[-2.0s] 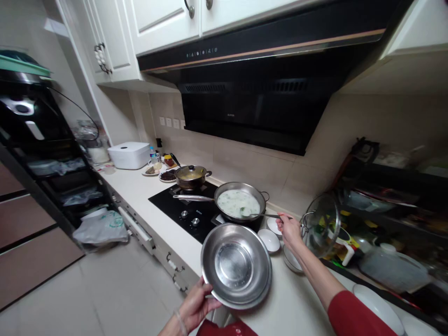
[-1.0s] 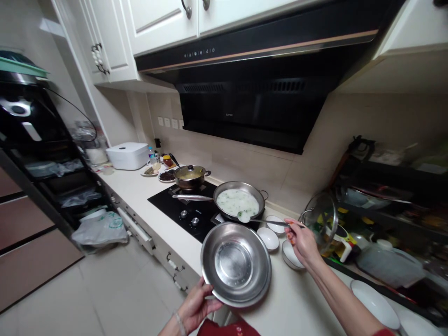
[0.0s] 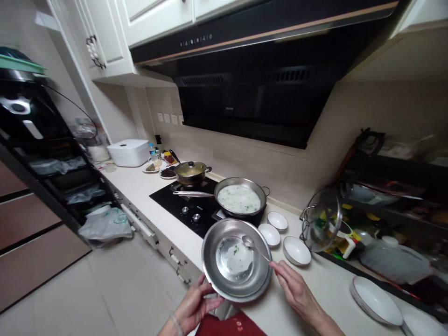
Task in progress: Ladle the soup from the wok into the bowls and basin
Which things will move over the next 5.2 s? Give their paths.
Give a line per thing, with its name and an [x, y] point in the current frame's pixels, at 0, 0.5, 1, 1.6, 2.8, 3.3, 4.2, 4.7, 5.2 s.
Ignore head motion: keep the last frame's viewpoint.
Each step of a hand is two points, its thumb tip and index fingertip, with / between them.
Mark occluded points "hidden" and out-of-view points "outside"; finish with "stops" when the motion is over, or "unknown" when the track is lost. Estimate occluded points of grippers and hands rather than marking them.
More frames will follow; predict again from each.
long-handled metal ladle: [261, 253] [273, 219] [258, 210] [261, 210] [267, 214] [266, 243] [256, 254] [267, 219] [255, 211]
left hand: [216, 284]/[211, 272] [213, 285]/[208, 274] [205, 288]/[200, 282] [203, 289]/[198, 284] [203, 292]/[200, 286] [198, 278]/[197, 273] [208, 241]/[210, 232] stops
right hand: [277, 276]/[269, 266] [296, 227]/[294, 224] [266, 213]/[264, 209] [274, 208]/[274, 208] [284, 215]/[284, 213] [288, 243]/[285, 241] [269, 278]/[265, 265] [283, 227]/[285, 225] [266, 211]/[265, 210]

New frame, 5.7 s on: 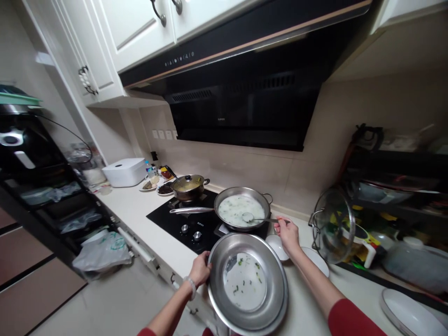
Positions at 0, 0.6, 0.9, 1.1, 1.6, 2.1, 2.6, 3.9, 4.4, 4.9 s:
long-handled metal ladle: [265, 220] [267, 221] [268, 221] [268, 221] [275, 230] [274, 270] [278, 270] [261, 224] [266, 224] [269, 224]
right hand: [277, 216]/[277, 217] [279, 217]/[279, 218] [280, 217]/[280, 218] [281, 216]/[281, 218] [296, 230]/[293, 228] [293, 285]/[284, 275] [302, 278]/[295, 272] [271, 226]/[268, 223] [277, 223]/[275, 222] [282, 222]/[281, 223]

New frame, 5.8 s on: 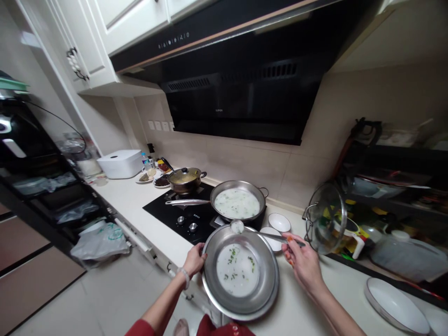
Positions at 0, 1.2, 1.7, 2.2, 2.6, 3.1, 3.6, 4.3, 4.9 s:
long-handled metal ladle: [265, 234] [268, 214] [252, 216] [259, 216] [261, 216] [262, 217] [263, 217] [268, 236] [264, 259]
right hand: [288, 238]/[284, 235] [286, 221]/[284, 218] [263, 218]/[261, 216] [274, 216]/[273, 215] [277, 216]/[276, 216] [278, 216]/[277, 216] [280, 217]/[278, 217] [292, 239]/[287, 236] [291, 279]/[282, 271]

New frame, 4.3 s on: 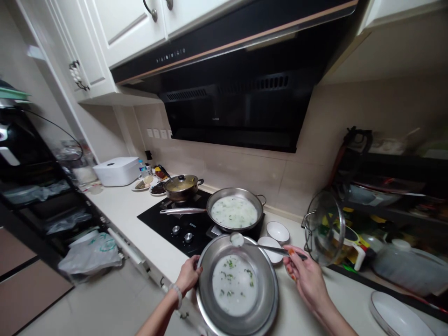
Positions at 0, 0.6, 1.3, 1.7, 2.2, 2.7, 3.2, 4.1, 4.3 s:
long-handled metal ladle: [265, 247] [261, 272] [266, 236] [253, 222] [248, 224] [252, 223] stops
right hand: [290, 250]/[285, 247] [290, 295]/[281, 285] [292, 245]/[288, 241] [264, 225]/[261, 222] [259, 223]/[258, 222] [264, 223]/[264, 222] [266, 225]/[264, 223] [267, 221]/[266, 221] [267, 221]/[267, 221]

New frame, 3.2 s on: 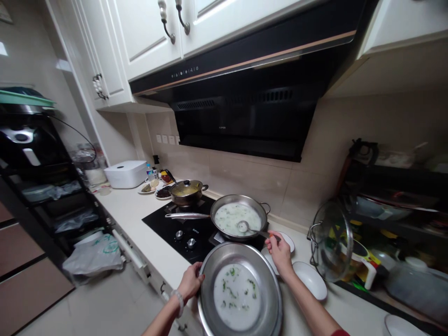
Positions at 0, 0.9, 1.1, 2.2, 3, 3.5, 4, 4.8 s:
long-handled metal ladle: [258, 231] [258, 230] [257, 230] [262, 230] [272, 242] [267, 231] [258, 230] [263, 232]
right hand: [270, 234]/[268, 232] [271, 230]/[271, 230] [271, 230]/[271, 230] [276, 228]/[275, 228] [294, 244]/[290, 241] [288, 233]/[285, 231] [269, 232]/[266, 229] [278, 230]/[277, 231]

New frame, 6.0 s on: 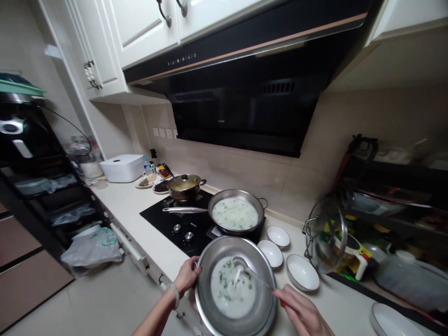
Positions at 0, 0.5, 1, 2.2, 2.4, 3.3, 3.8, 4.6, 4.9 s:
long-handled metal ladle: [258, 277] [268, 234] [257, 227] [259, 228] [259, 228] [266, 258] [270, 257] [241, 221] [246, 222]
right hand: [286, 308]/[279, 291] [292, 241]/[289, 238] [268, 232]/[265, 229] [272, 230]/[270, 228] [273, 228]/[272, 228] [289, 261]/[283, 257] [296, 274]/[290, 264] [249, 226]/[249, 223] [259, 223]/[260, 224]

